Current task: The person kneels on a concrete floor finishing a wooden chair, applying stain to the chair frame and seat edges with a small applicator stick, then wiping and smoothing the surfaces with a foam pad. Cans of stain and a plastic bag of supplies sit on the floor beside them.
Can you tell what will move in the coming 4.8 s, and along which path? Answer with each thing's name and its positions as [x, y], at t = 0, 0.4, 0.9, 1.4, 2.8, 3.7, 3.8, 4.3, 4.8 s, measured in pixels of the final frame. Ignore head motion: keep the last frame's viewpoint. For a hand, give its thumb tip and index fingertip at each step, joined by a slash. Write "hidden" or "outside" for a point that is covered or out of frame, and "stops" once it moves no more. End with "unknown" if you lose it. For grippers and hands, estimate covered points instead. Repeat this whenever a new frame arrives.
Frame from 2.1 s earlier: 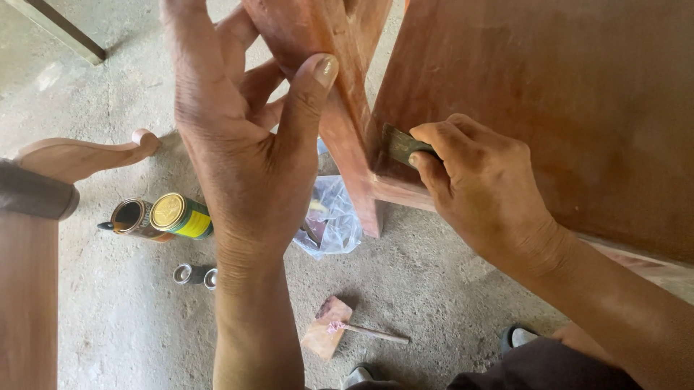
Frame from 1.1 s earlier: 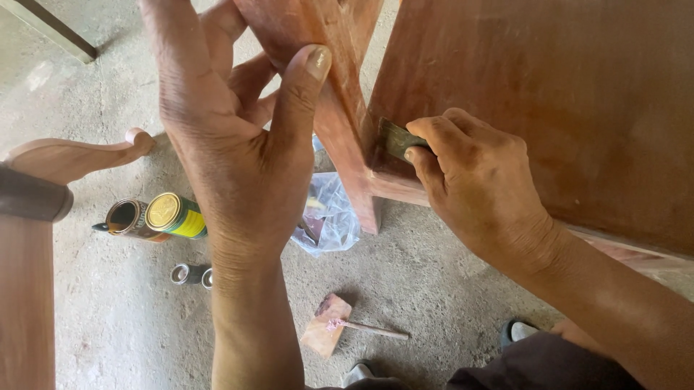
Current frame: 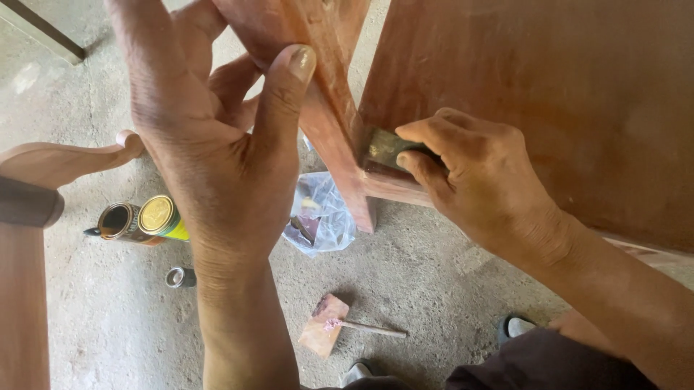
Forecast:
flat metal scraper blade: [395, 149] [397, 137] [391, 143] [377, 332] [378, 318] [456, 244] [479, 172] [384, 136] [371, 141]
left hand: [303, 32]/outside [307, 31]/outside [287, 72]/outside [256, 231]/[273, 232] [261, 279]/[267, 287] [302, 327]/[276, 326] [236, 268]/[225, 261] [229, 118]/[56, 30] [247, 113]/[153, 35]
right hand: [401, 155]/[404, 135] [408, 145]/[413, 123] [404, 150]/[404, 129] [389, 345]/[381, 322] [379, 329]/[378, 312] [422, 272]/[420, 257] [420, 209]/[417, 200] [365, 172]/[369, 155] [358, 170]/[358, 155]

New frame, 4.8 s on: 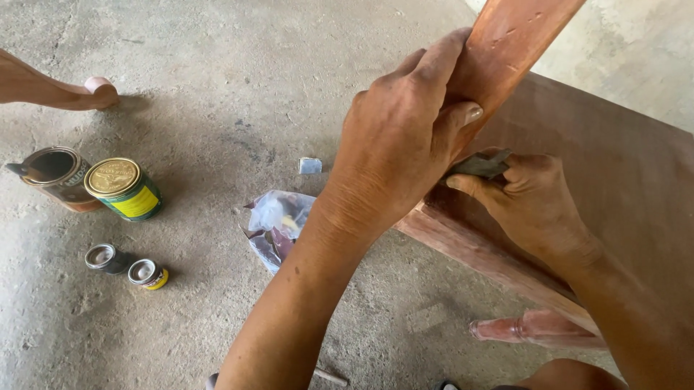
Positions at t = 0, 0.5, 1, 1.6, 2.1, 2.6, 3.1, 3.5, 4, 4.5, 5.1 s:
flat metal scraper blade: [477, 167] [472, 173] [483, 186] [501, 153] [500, 151] [489, 184] [503, 155] [526, 153] [481, 201] [575, 176] [567, 192]
left hand: [475, 105]/[459, 28] [473, 100]/[457, 27] [475, 101]/[460, 24] [494, 99]/[479, 17] [494, 92]/[483, 15] [496, 92]/[483, 16] [498, 90]/[486, 10] [497, 88]/[487, 9] [500, 88]/[486, 10] [448, 113]/[443, 121] [544, 203]/[515, 207]
right hand: [455, 184]/[456, 174] [449, 190]/[454, 181] [454, 201]/[455, 198] [469, 172]/[472, 164] [466, 170]/[473, 165] [464, 202]/[469, 204] [473, 171]/[476, 167] [492, 171]/[491, 169] [458, 213]/[461, 216] [588, 168]/[574, 161] [559, 191]/[541, 186]

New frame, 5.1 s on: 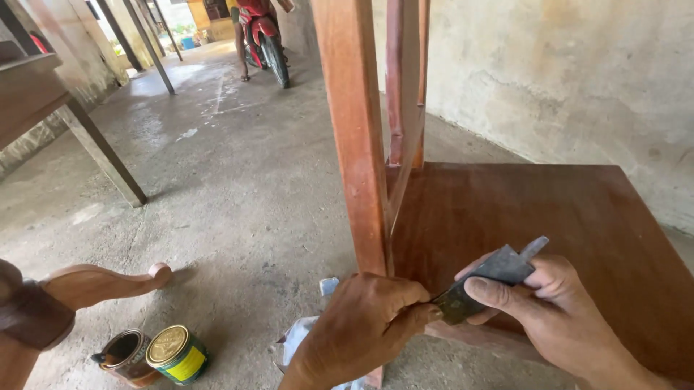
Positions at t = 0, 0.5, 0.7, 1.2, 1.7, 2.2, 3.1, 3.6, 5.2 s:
flat metal scraper blade: [486, 282] [508, 265] [521, 258] [513, 247] [504, 247] [433, 279] [424, 289] [432, 283] [452, 281]
left hand: [437, 310]/[424, 317] [344, 296]/[342, 296] [176, 255]/[172, 281] [54, 304]/[38, 309] [263, 257]/[262, 241] [412, 300]/[400, 301] [407, 298]/[389, 297] [413, 298]/[393, 295] [426, 287]/[407, 288]
right hand: [477, 283]/[466, 281] [503, 268]/[492, 270] [519, 253]/[504, 252] [513, 243]/[504, 238] [503, 247]/[495, 241] [481, 242]/[456, 239] [410, 169]/[411, 164] [436, 146]/[456, 157] [423, 336]/[433, 278]

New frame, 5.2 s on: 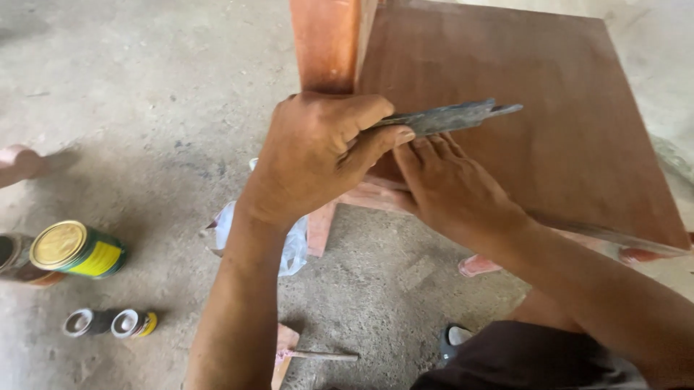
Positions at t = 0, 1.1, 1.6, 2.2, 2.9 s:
flat metal scraper blade: [442, 118] [174, 242] [254, 366] outside [180, 325]
wooden applicator stick: [320, 355] [320, 355] [320, 355] [320, 355] [327, 340]
left hand: [407, 131]/[379, 135] [163, 263]/[172, 279] outside/[261, 389] outside [160, 341]/[154, 344]

